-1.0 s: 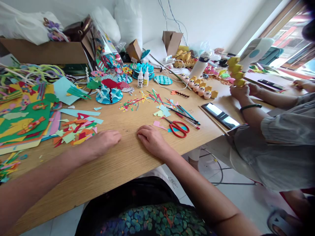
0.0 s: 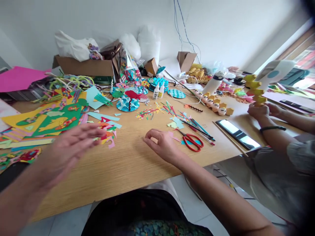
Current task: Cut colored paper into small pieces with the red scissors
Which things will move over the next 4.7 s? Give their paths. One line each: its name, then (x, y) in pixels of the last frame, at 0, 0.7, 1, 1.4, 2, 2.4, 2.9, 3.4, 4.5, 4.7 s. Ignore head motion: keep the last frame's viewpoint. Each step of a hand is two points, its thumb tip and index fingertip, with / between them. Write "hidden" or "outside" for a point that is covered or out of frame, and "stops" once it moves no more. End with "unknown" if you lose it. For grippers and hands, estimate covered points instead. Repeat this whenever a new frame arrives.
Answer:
left hand: (100, 136)/(105, 126) (124, 130)/(123, 118) (126, 134)/(125, 122) (128, 139)/(131, 124) (123, 132)/(122, 119) (122, 131)/(122, 118) (123, 131)/(123, 121) (128, 137)/(131, 136) (128, 133)/(130, 131) (128, 130)/(130, 130)
right hand: (145, 139)/(145, 143) (131, 127)/(130, 130) (132, 127)/(131, 131) (135, 128)/(132, 132) (133, 125)/(133, 128) (134, 125)/(132, 127) (136, 125)/(135, 129) (129, 131)/(131, 134) (138, 117)/(128, 128) (139, 118)/(125, 128)

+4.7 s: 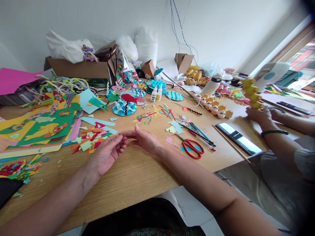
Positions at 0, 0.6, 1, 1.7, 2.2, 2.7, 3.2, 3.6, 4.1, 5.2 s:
left hand: (124, 138)/(126, 137) (123, 138)/(124, 135) (123, 137)/(123, 137) (120, 139)/(123, 136) (121, 137)/(122, 138) (120, 139)/(120, 138) (120, 140)/(120, 139) (119, 138)/(119, 138) stops
right hand: (135, 125)/(121, 135) (129, 135)/(116, 136) (136, 122)/(120, 133) (130, 136)/(115, 139) (134, 126)/(118, 135) (127, 143)/(115, 138) (123, 149)/(113, 137) (128, 135)/(114, 137) (134, 127)/(115, 134) (137, 125)/(116, 135)

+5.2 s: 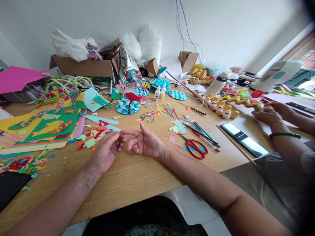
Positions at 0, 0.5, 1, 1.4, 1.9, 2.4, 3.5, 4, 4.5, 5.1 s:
left hand: (121, 135)/(123, 136) (123, 136)/(123, 139) (125, 139)/(125, 142) (125, 140)/(125, 142) (129, 142)/(130, 146) (129, 141)/(131, 143) (48, 139)/(45, 141) outside/(3, 160) outside (110, 157)/(116, 161)
right hand: (140, 124)/(120, 133) (137, 125)/(118, 135) (141, 123)/(124, 137) (140, 123)/(124, 137) (138, 125)/(131, 140) (136, 127)/(131, 140) (134, 128)/(134, 139) (132, 131)/(133, 142) (131, 133)/(134, 143) (133, 142)/(136, 142)

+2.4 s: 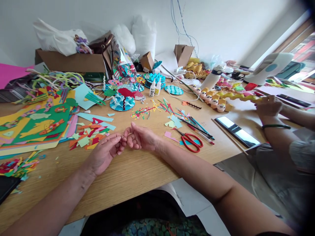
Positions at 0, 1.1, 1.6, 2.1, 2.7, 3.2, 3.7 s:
left hand: (123, 137)/(125, 140) (36, 139)/(33, 142) outside outside (103, 155)/(110, 159) (127, 133)/(131, 126) (134, 132)/(133, 134)
right hand: (131, 123)/(126, 137) (128, 124)/(128, 136) (126, 128)/(127, 139) (125, 130)/(129, 139) (128, 139)/(131, 138) (136, 134)/(137, 131) (134, 135)/(135, 135)

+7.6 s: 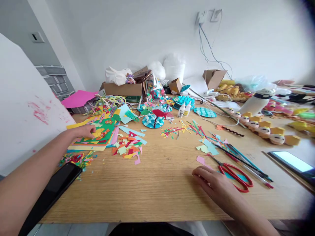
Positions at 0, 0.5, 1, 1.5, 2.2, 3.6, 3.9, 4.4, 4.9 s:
yellow paper fish: (98, 133) (87, 133) (148, 148) (159, 161) (168, 158) stops
yellow paper fish: hidden hidden (99, 132) (99, 132) (99, 132) (96, 126) (126, 152) (132, 173) hidden
left hand: (98, 125)/(98, 125) (93, 129)/(91, 132) (148, 146)/(147, 145) (160, 162)/(155, 158) (143, 165)/(143, 167) (101, 124)/(100, 125) (128, 149)/(128, 149) (132, 171)/(134, 166) (155, 176)/(163, 164)
right hand: (196, 175)/(192, 179) (194, 175)/(192, 182) (166, 170)/(162, 160) (164, 165)/(167, 171) (179, 155)/(177, 152) (185, 165)/(182, 169) (185, 163)/(182, 166) (181, 159)/(175, 156) (178, 156)/(175, 157)

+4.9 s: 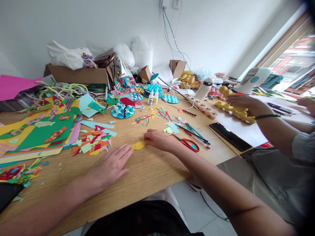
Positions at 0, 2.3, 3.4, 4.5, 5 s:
white glue bottle with dark label: (151, 98) (155, 91) (140, 135) hidden hidden
left hand: (126, 165)/(134, 151) (128, 155)/(138, 154) (147, 140)/(147, 132) unknown
right hand: (147, 141)/(145, 142) (152, 91)/(152, 92) (137, 150)/(135, 136) (151, 97)/(152, 96) (152, 103)/(151, 102)

